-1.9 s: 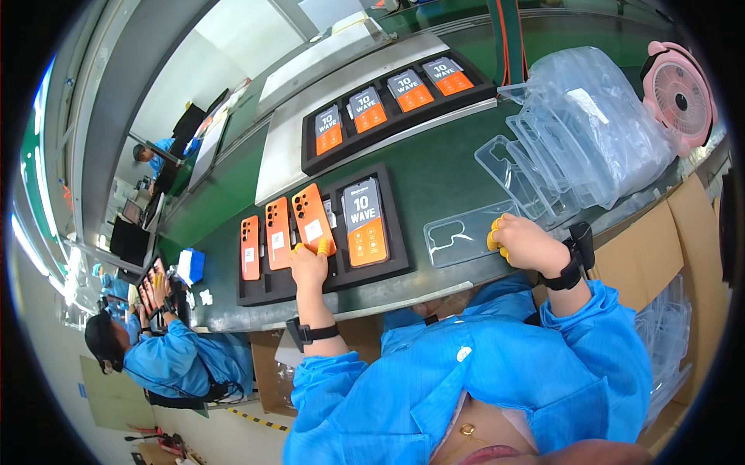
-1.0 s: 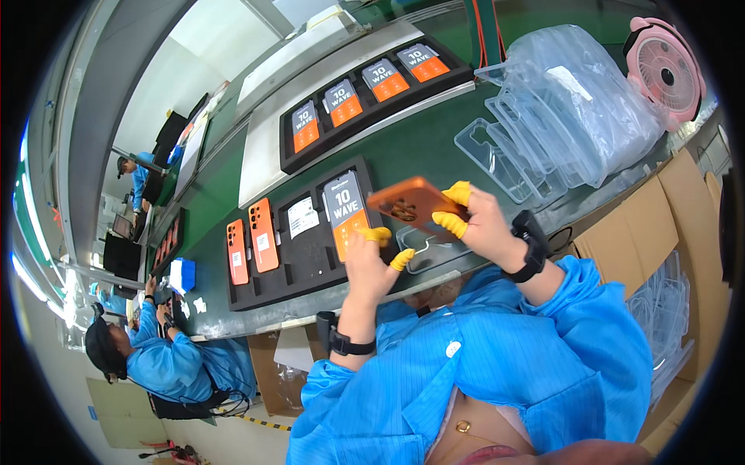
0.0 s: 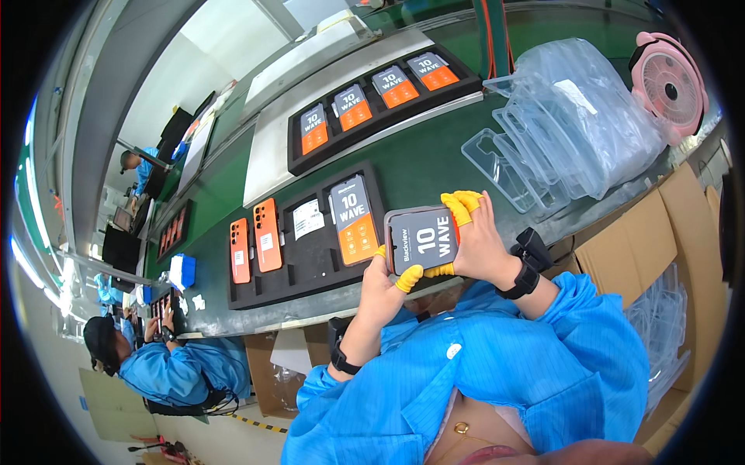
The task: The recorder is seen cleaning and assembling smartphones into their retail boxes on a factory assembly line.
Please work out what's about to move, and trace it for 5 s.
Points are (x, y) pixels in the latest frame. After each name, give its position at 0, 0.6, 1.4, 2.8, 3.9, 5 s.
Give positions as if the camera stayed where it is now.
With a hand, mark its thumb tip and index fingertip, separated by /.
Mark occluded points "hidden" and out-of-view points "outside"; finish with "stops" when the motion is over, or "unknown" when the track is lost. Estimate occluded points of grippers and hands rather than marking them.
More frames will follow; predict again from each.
orange smartphone: (433, 237) (425, 234) (411, 226) hidden (306, 239) (306, 239)
orange smartphone: (267, 235) (267, 235) (267, 235) (310, 207) (432, 241) (431, 235)
clear phone case: (433, 237) (425, 234) (412, 226) hidden hidden hidden
clear phone case: hidden hidden hidden (449, 235) (431, 246) (429, 238)
left hand: (426, 274)/(401, 243) (403, 251)/(389, 238) (415, 292)/(422, 270) (305, 220)/(304, 213) (416, 284)/(387, 222) (418, 283)/(403, 241)
right hand: (430, 268)/(446, 196) (434, 247)/(446, 207) (411, 252)/(414, 219) (431, 227)/(428, 198) (448, 273)/(433, 203) (435, 262)/(438, 231)

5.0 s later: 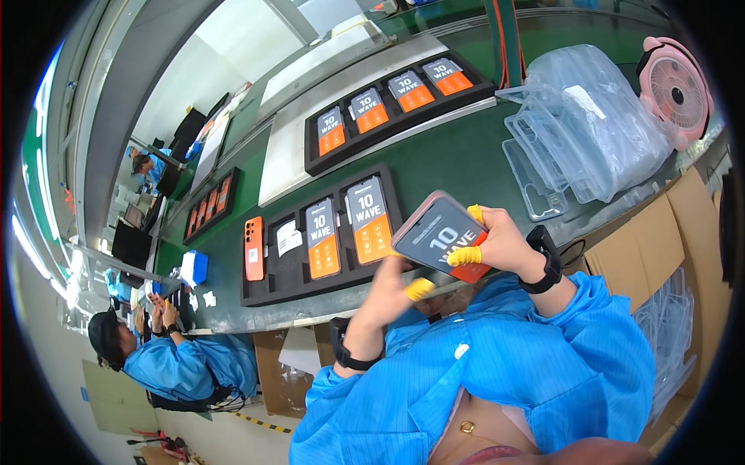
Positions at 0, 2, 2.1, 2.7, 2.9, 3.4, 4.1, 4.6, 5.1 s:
orange smartphone: (446, 237) (286, 252) stops
orange smartphone: (254, 248) (256, 244) (257, 243) (243, 246) (239, 236) (287, 211) (359, 197) (456, 200) (460, 250)
clear phone case: hidden (461, 217) (461, 218) (507, 226) (520, 276) (513, 193) (476, 232) (460, 250) (459, 254)
left hand: (434, 282)/(419, 241) (255, 256)/(249, 265) (252, 255)/(248, 266) (236, 251)/(240, 252) (230, 247)/(234, 242) (272, 239)/(281, 218) (342, 227)/(351, 211) (451, 267)/(423, 226) (442, 284)/(417, 233)
right hand: (450, 261)/(454, 231) (478, 239)/(476, 223) (480, 243)/(478, 227) (556, 205)/(543, 205) (513, 206)/(512, 218) (554, 153)/(545, 167) (453, 277)/(451, 261) (474, 216)/(477, 203) (478, 280)/(463, 213)

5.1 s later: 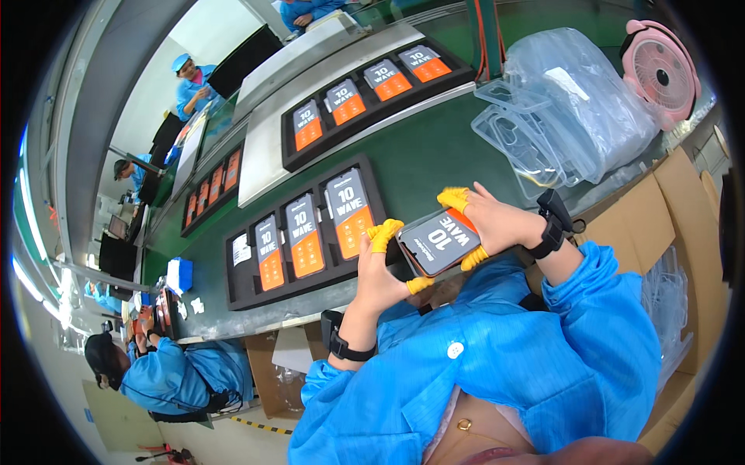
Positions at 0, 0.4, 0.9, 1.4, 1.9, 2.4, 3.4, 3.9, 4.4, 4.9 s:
orange smartphone: (350, 212) (350, 212) (350, 212) (350, 212) (350, 212) (350, 212) (350, 212) (350, 212) (357, 133) (439, 50)
orange smartphone: (304, 235) (304, 235) (304, 235) (304, 235) (304, 235) (304, 235) (304, 235) (304, 235) (294, 175) (394, 73)
orange smartphone: (269, 251) (269, 251) (269, 251) (269, 251) (269, 251) (269, 251) (269, 251) (269, 251) (244, 210) (353, 95)
orange smartphone: (445, 238) (413, 235) (404, 252) (405, 242) (378, 233) (303, 235) (246, 258) (247, 264) (205, 240) (307, 117)
clear phone case: (445, 243) (409, 236) (394, 254) (401, 244) (369, 237) (290, 240) (244, 258) hidden hidden hidden
black foam tray: (306, 236) (306, 236) (306, 236) (306, 236) (306, 236) (306, 236) (306, 236) (298, 239) (276, 191) (376, 90)
left hand: (428, 275)/(399, 224) (400, 273)/(379, 243) (392, 280)/(377, 255) (386, 268)/(366, 261) (379, 286)/(367, 249) (335, 286)/(330, 270) (238, 280)/(243, 279) (230, 281)/(219, 289) (194, 274)/(200, 267) (293, 141)/(289, 153)
right hand: (466, 268)/(446, 200) (414, 263)/(422, 192) (396, 248)/(387, 199) (410, 244)/(403, 221) (387, 245)/(393, 229) (302, 249)/(305, 237) (421, 212)/(430, 197) (406, 235)/(420, 198) (410, 147)/(414, 129) (476, 53)/(479, 46)

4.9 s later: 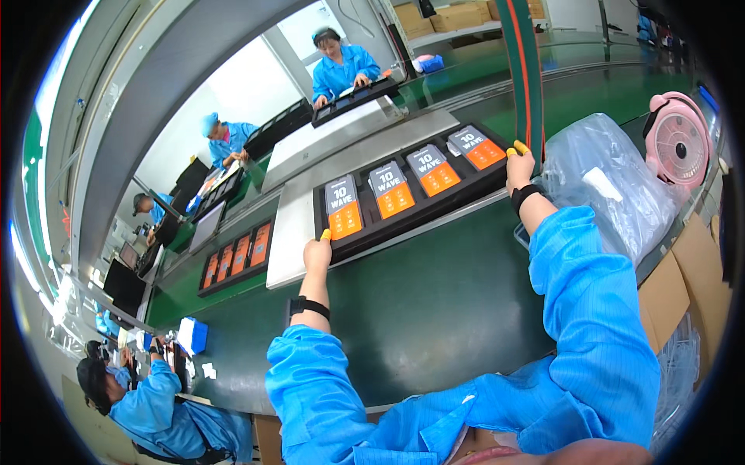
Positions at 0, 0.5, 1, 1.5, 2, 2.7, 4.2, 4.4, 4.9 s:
orange smartphone: hidden (256, 248) (256, 248) (239, 255) (308, 315) (392, 322) stops
orange smartphone: hidden (236, 259) (236, 259) (226, 265) (276, 311) (339, 336) stops
clear phone case: hidden hidden hidden hidden hidden hidden (580, 253) (580, 242) (571, 237)
black foam tray: (237, 257) (237, 257) (236, 258) (232, 266) (286, 311) (348, 337) stops
left hand: (326, 229)/(320, 241) (277, 246)/(272, 253) (272, 264)/(264, 258) (221, 275)/(225, 278) (298, 348)/(306, 356) (442, 359)/(444, 352) (423, 355)/(411, 348) (420, 356)/(408, 349) (390, 342)/(371, 336)
right hand: (510, 148)/(513, 139) (430, 277)/(422, 259) (421, 339)/(410, 329) (415, 336)/(404, 328) (398, 321)/(392, 311) (482, 355)/(472, 336) (554, 280)/(555, 264) (568, 257)/(564, 239) (572, 242)/(576, 222)

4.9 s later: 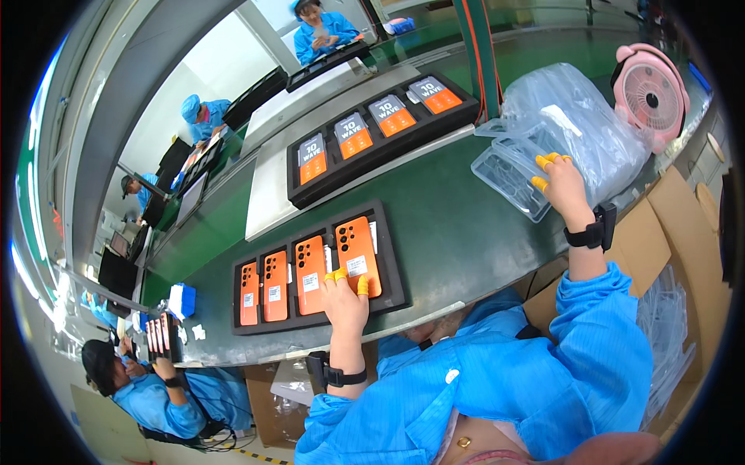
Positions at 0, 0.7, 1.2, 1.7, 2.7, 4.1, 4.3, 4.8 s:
orange smartphone: (357, 255) (358, 254) (357, 254) (447, 228) (448, 260) (424, 266) (336, 253) (354, 259)
clear phone case: (526, 165) (456, 261) (457, 261) (457, 261) (448, 261) (424, 266) (335, 253) (354, 259)
left hand: (360, 280)/(342, 275) (367, 268)/(342, 263) (340, 249)/(340, 244) (434, 266)/(411, 237) (440, 296)/(418, 272) (425, 306)/(426, 301) (358, 299)/(366, 303) (356, 284)/(335, 297)
right hand: (536, 181)/(540, 162) (480, 241)/(478, 226) (474, 239)/(473, 223) (458, 245)/(461, 223) (443, 285)/(455, 220) (446, 278)/(452, 243) (504, 207)/(511, 182) (502, 195)/(502, 180)

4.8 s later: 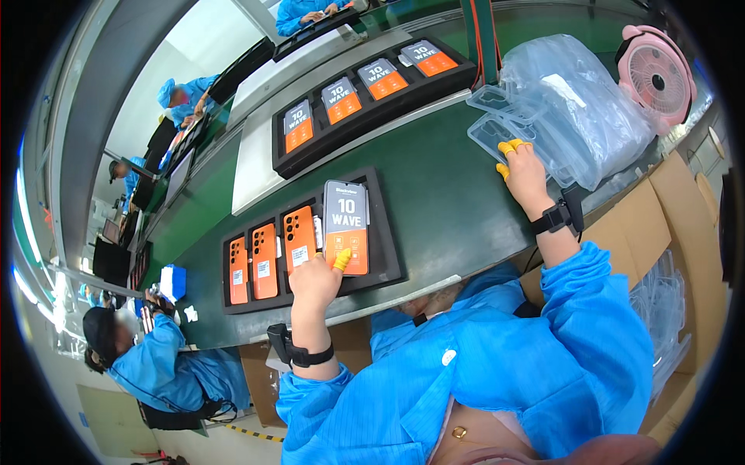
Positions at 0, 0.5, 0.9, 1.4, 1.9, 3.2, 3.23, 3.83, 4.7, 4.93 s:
orange smartphone: (299, 238) (299, 238) (304, 237) (302, 237) (447, 192) (467, 227) (466, 225) (455, 220) (452, 205) (449, 196)
clear phone case: (503, 142) (502, 94) (465, 226) (461, 229) (461, 229) (456, 235) (454, 232) (440, 226) (435, 212) (433, 212)
left hand: (348, 255)/(326, 268) (308, 251)/(287, 260) (309, 253)/(289, 261) (286, 237)/(291, 238) (420, 243)/(401, 206) (436, 269)/(409, 212) (434, 271)/(405, 213) (423, 252)/(399, 228) (419, 234)/(408, 220) (407, 229)/(398, 219)
right hand: (502, 163)/(503, 148) (531, 115)/(530, 100) (471, 203)/(465, 194) (470, 209)/(468, 199) (470, 215)/(469, 197) (478, 249)/(457, 186) (476, 251)/(454, 187) (441, 254)/(473, 185) (450, 246)/(448, 198) (464, 222)/(455, 199)

